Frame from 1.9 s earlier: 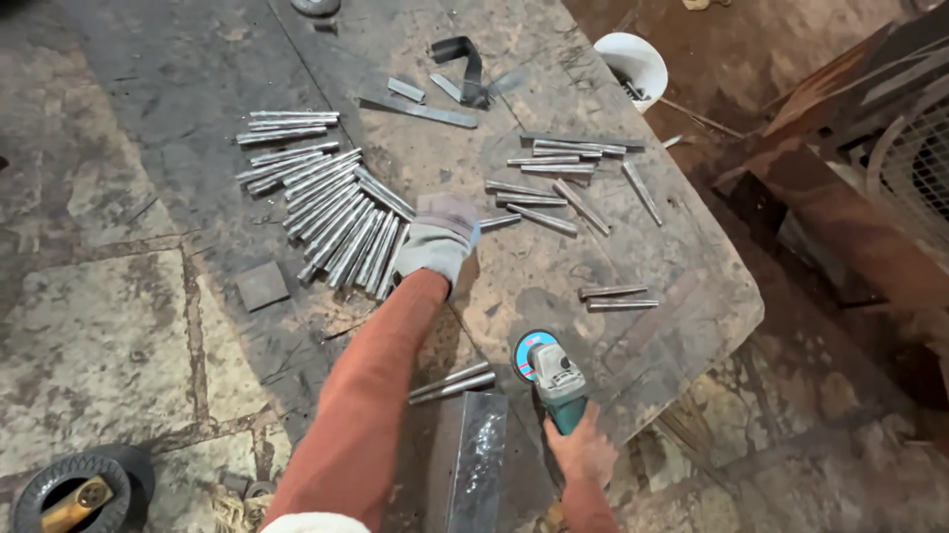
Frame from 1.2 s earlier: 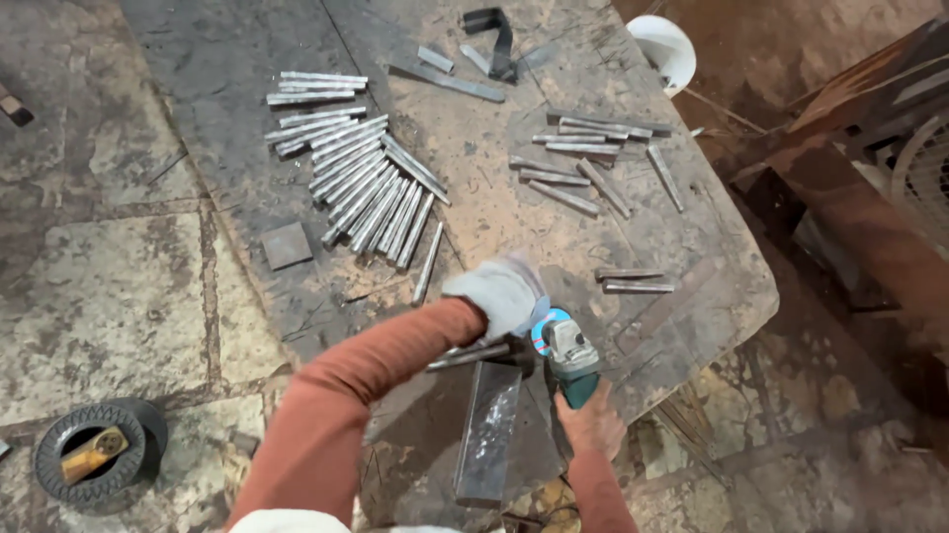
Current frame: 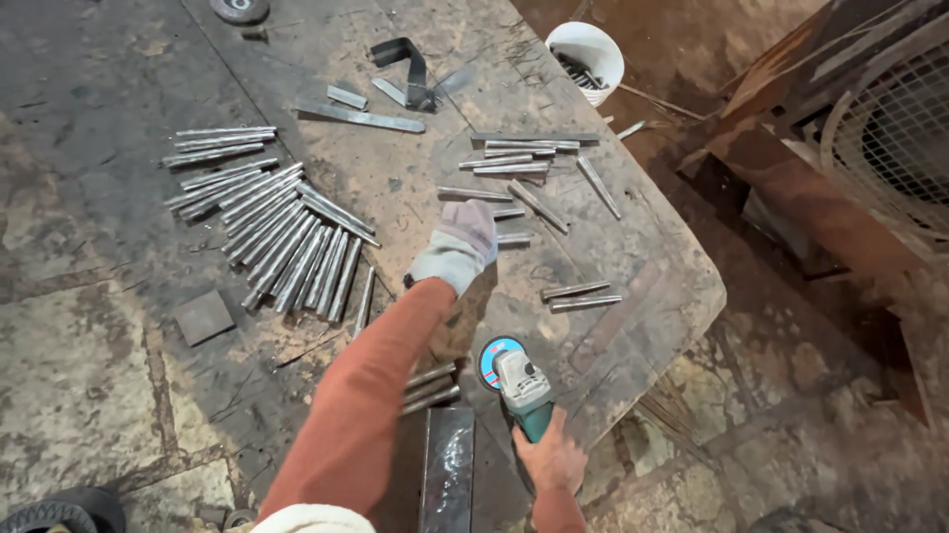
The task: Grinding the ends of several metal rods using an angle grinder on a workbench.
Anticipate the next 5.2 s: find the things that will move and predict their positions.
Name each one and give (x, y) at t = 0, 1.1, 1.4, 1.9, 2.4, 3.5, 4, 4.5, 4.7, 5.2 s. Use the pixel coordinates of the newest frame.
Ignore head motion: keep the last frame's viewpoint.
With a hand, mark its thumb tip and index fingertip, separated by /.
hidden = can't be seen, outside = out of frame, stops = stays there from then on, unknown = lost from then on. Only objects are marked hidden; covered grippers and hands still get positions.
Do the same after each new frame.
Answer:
angle grinder with blue disc: (520, 386) (513, 394) (517, 387) (523, 380) (531, 374) (539, 373) (538, 363) (540, 370) stops
small bunch of steel rods: (489, 225) (484, 211) (472, 222) (448, 231) (415, 365) (415, 381) stops
left hand: (483, 223)/(479, 221) (494, 191)/(488, 176) (496, 217)/(492, 220) (454, 249)/(458, 250) (404, 363)/(397, 361) (399, 329)/(397, 327) (351, 275)/(350, 252) (346, 273)/(340, 251) (338, 283)/(327, 248) (340, 288)/(276, 228)
right hand: (515, 429)/(556, 409) (511, 433)/(551, 414) (515, 433)/(555, 412) (519, 422)/(561, 402) (527, 415)/(569, 397) (531, 411)/(573, 395) (533, 409)/(574, 389) (536, 410)/(576, 393) stops

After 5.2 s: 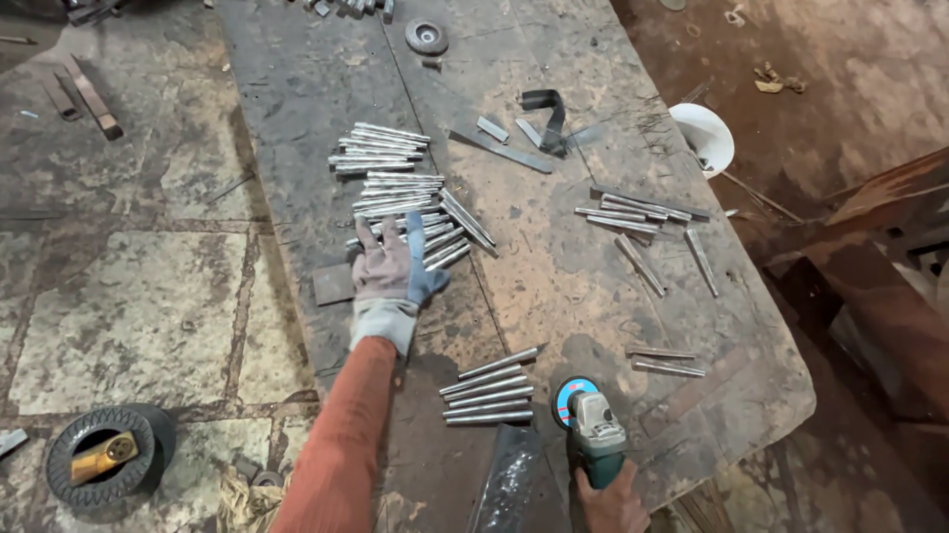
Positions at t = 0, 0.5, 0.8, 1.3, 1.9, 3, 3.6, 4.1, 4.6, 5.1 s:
angle grinder with blue disc: (593, 431) (596, 435) (593, 442) (591, 447) (591, 444) (585, 447) (588, 437) (579, 435) (577, 451) (577, 443)
pair of steel rods: (664, 361) (664, 361) (664, 361) (664, 361) (664, 361) (664, 361) (664, 361) (664, 361) (664, 361) (624, 356)
pile of polished steel rods: (406, 222) (401, 213) (398, 204) (395, 197) (388, 198) (374, 200) (384, 198) (388, 200) (397, 205) (397, 205)
few polished steel rods: (469, 222) (469, 222) (469, 222) (469, 222) (477, 211) (390, 183) (395, 185) stops
left hand: (442, 277)/(409, 213) (436, 264)/(409, 201) (434, 254)/(404, 192) (393, 205)/(374, 182) (497, 232)/(497, 225) (367, 165)/(374, 167) (451, 187)/(445, 165) (431, 230)/(426, 226) (640, 363)/(643, 326) (611, 347)/(600, 349)
right hand: (580, 471)/(626, 466) (583, 475)/(627, 470) (580, 479)/(624, 474) (578, 482)/(623, 477) (578, 485)/(622, 478) (574, 486)/(617, 479) (573, 474)/(619, 475) (566, 474)/(614, 468) stops

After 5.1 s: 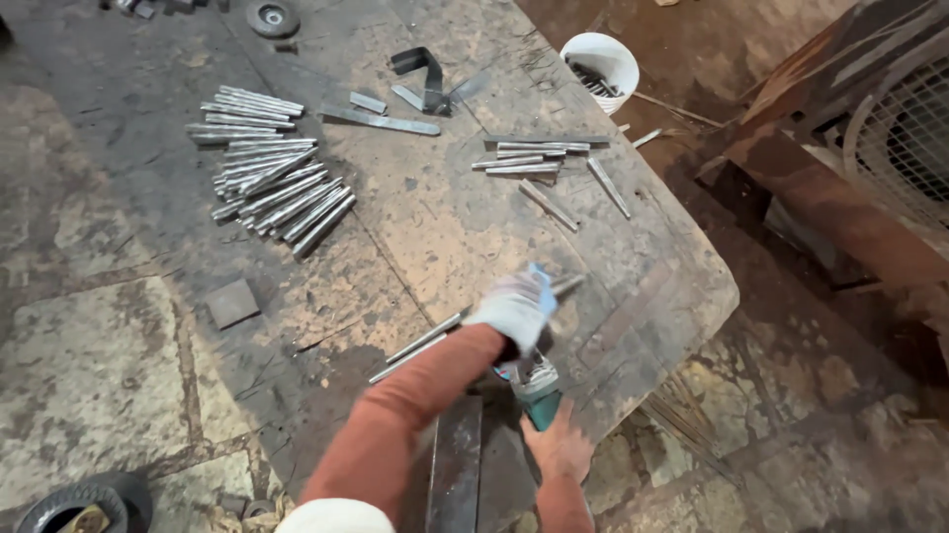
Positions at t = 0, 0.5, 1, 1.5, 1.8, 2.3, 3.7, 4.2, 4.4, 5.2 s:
angle grinder with blue disc: (534, 383) (536, 372) (533, 376) (535, 369) (539, 366) (541, 360) stops
pair of steel rods: (555, 292) (496, 312) (422, 337) (387, 347) (391, 347) (388, 335) stops
left hand: (540, 287)/(533, 290) (424, 300)/(418, 297) (423, 337)/(422, 333) (384, 368)/(354, 309) (381, 364)/(355, 318) (381, 361)/(366, 324) (394, 358)/(368, 310) stops
right hand: (523, 419)/(567, 398) (529, 410)/(572, 392) (528, 415)/(570, 398) (529, 409)/(572, 391) (534, 405)/(576, 388) (535, 399)/(577, 386) (542, 391)/(583, 381) (544, 389)/(585, 381) (543, 388)/(584, 378) (537, 390)/(577, 379)

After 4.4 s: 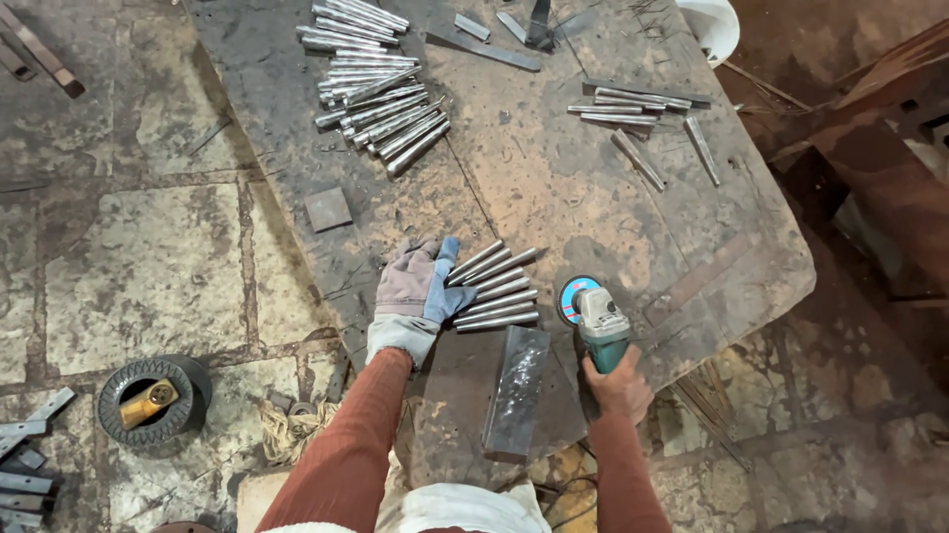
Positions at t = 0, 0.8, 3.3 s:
angle grinder with blue disc: (598, 321) (592, 322) (600, 274)
left hand: (470, 295)/(451, 241) (467, 293)/(448, 241) (462, 321)/(420, 263)
right hand: (586, 355)/(629, 353) (581, 355)/(622, 353) (626, 344)/(647, 339)

